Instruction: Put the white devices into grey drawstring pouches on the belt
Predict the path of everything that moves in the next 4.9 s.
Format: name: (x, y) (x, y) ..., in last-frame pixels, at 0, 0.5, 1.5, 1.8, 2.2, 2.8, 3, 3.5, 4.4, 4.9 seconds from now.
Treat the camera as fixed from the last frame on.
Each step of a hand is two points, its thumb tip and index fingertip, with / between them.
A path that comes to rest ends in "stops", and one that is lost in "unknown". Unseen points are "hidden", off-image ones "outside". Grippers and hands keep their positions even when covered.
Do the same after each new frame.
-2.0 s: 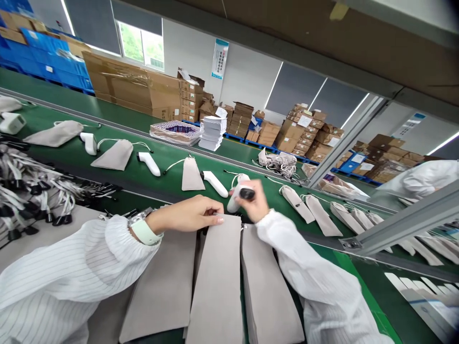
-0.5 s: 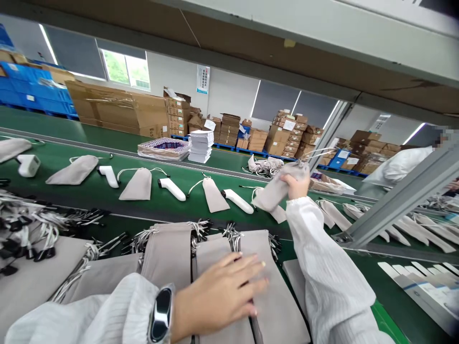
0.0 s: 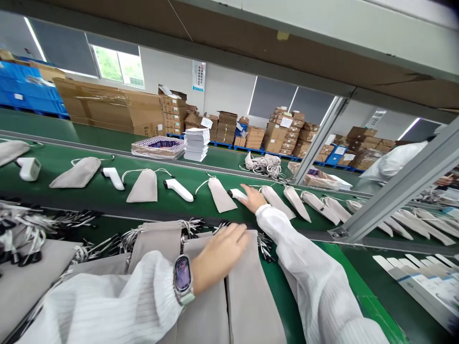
white handheld device: (179, 189) (179, 189) (179, 189) (179, 189) (179, 189) (179, 189) (231, 196) (228, 189) hidden hidden
grey drawstring pouch: (252, 291) (246, 288) (194, 272) (229, 250) (234, 189) (279, 208) (279, 208) (279, 208) (279, 208) hidden
grey drawstring pouch: hidden hidden (259, 283) (259, 283) (259, 283) (259, 283) (256, 282) (222, 262) (209, 240) (261, 181)
left hand: (244, 251)/(246, 246) (231, 242)/(235, 242) (215, 198)/(216, 202) (231, 221)/(217, 242) (238, 218)/(241, 214) (229, 238)/(236, 241) (242, 237)/(236, 241) (230, 209)/(225, 211) (210, 190)/(211, 208) (246, 260)/(251, 252)
right hand: (241, 199)/(243, 185) (250, 178)/(255, 167) (220, 196)/(218, 223) (260, 174)/(256, 183) (245, 181)/(244, 178) (249, 197)/(248, 187) (238, 201)/(239, 188) (245, 175)/(238, 177) (242, 191)/(232, 190) (264, 189)/(274, 181)

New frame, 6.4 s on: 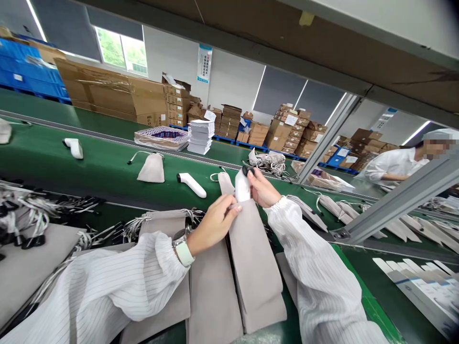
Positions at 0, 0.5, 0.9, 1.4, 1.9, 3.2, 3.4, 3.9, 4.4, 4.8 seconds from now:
white handheld device: (191, 184) (191, 184) (191, 184) (191, 184) (233, 182) (241, 185) hidden hidden hidden hidden
grey drawstring pouch: (254, 256) (238, 246) (223, 256) (263, 193) (302, 205) stops
grey drawstring pouch: hidden (261, 281) (261, 281) (261, 281) (253, 272) (235, 248) hidden (210, 239) (199, 241) (227, 179)
left hand: (239, 206)/(234, 213) (248, 212)/(238, 234) (243, 189)/(254, 197) (244, 238)/(245, 235) (241, 228)/(239, 230) (236, 208)/(234, 214) (227, 198)/(224, 204) (228, 202)/(218, 211) (227, 181)/(227, 199) (241, 203)/(241, 212)
right hand: (247, 172)/(243, 174) (262, 172)/(260, 183) unknown

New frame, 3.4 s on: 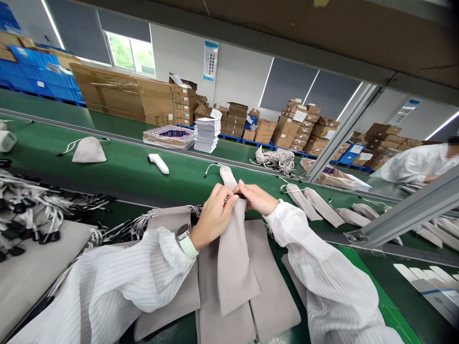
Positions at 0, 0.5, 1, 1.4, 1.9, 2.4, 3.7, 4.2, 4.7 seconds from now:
white handheld device: (158, 163) (158, 163) (158, 163) (158, 163) (158, 163) (158, 163) (225, 178) (233, 170) (239, 180)
grey drawstring pouch: hidden (224, 251) hidden (241, 177) (285, 199) (330, 203) stops
grey drawstring pouch: (273, 287) (273, 287) (273, 287) (273, 287) (273, 287) (273, 287) (273, 287) (273, 287) (256, 256)
left hand: (236, 197)/(233, 203) (238, 201)/(226, 211) (237, 179)/(237, 198) (252, 203)/(252, 213) (248, 233)/(245, 225) (244, 231)/(249, 227) (236, 237)/(244, 239) (244, 230)/(244, 233) (243, 218)/(242, 222)
right hand: (240, 179)/(234, 195) (255, 182)/(260, 192) (250, 191)/(239, 195) (247, 180)/(256, 172) (283, 196)/(292, 192) (251, 193)/(249, 184) (234, 188)/(239, 181) (239, 179)/(237, 181) (247, 175)/(252, 154)

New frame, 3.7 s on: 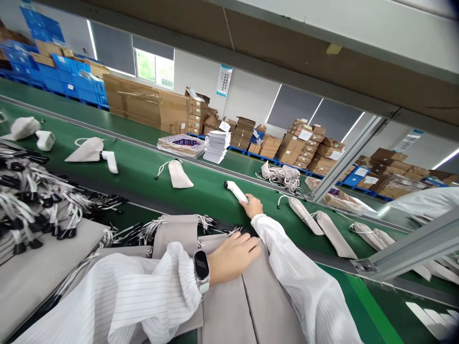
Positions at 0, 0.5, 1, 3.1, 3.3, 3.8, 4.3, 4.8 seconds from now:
white handheld device: (237, 192) (247, 186) (258, 198) hidden hidden hidden hidden hidden
grey drawstring pouch: (267, 298) (267, 298) (269, 277) (279, 204) (270, 212) (362, 238) stops
left hand: (243, 253)/(251, 256) (251, 246)/(251, 249) (251, 234)/(250, 238) (264, 266)/(269, 254) (260, 274)/(258, 266) (254, 259)/(254, 257) (253, 249)/(254, 244) (251, 251)/(257, 245)
right hand: (241, 201)/(245, 195) (246, 192)/(244, 194) (258, 191)/(263, 171) (276, 193)/(280, 193) (266, 211)/(272, 210) (250, 204)/(248, 197) (241, 214)/(238, 211) (240, 214)/(237, 213)

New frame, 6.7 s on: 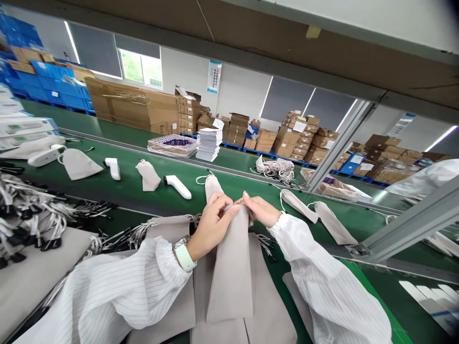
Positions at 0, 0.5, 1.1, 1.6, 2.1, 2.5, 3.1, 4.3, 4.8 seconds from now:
white handheld device: (178, 186) (178, 186) (178, 186) (178, 186) (178, 186) (178, 186) hidden (235, 215) hidden
grey drawstring pouch: (232, 266) (260, 264) (267, 251) (264, 253) (306, 219) (306, 219) (337, 228) stops
grey drawstring pouch: (271, 301) (271, 301) (271, 301) (271, 301) (271, 301) (271, 301) (267, 291) (257, 278) (273, 274)
left hand: (236, 207)/(232, 213) (240, 214)/(240, 225) (244, 225)/(244, 216) (243, 222)/(239, 224) (247, 251)/(244, 245) (246, 243)/(248, 239) (240, 244)/(240, 245) (242, 221)/(239, 226) (257, 223)/(254, 244)
right hand: (241, 192)/(233, 213) (272, 187)/(264, 197) (257, 203)/(254, 208) (253, 207)/(250, 210) (308, 181)/(311, 184) (283, 201)/(282, 193) unknown

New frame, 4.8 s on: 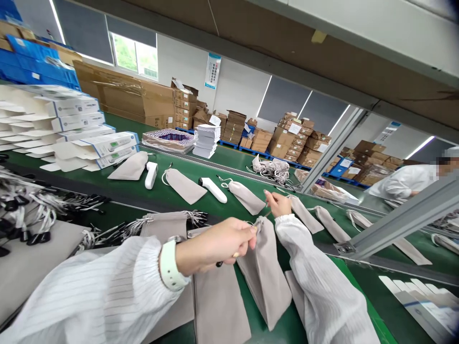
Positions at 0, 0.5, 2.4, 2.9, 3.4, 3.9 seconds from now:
white handheld device: (151, 175) (151, 175) (151, 175) (151, 175) (151, 175) (191, 187)
grey drawstring pouch: (268, 268) (277, 200) (298, 216) stops
grey drawstring pouch: hidden (253, 278) (191, 259) (204, 259) (270, 197) (278, 204)
left hand: (255, 219)/(251, 239) (241, 219)/(238, 219) (214, 196)/(210, 201) (213, 190)/(221, 205) (215, 227)/(218, 223) (207, 232)/(205, 232)
right hand: (271, 187)/(269, 200) (286, 184)/(285, 180) unknown

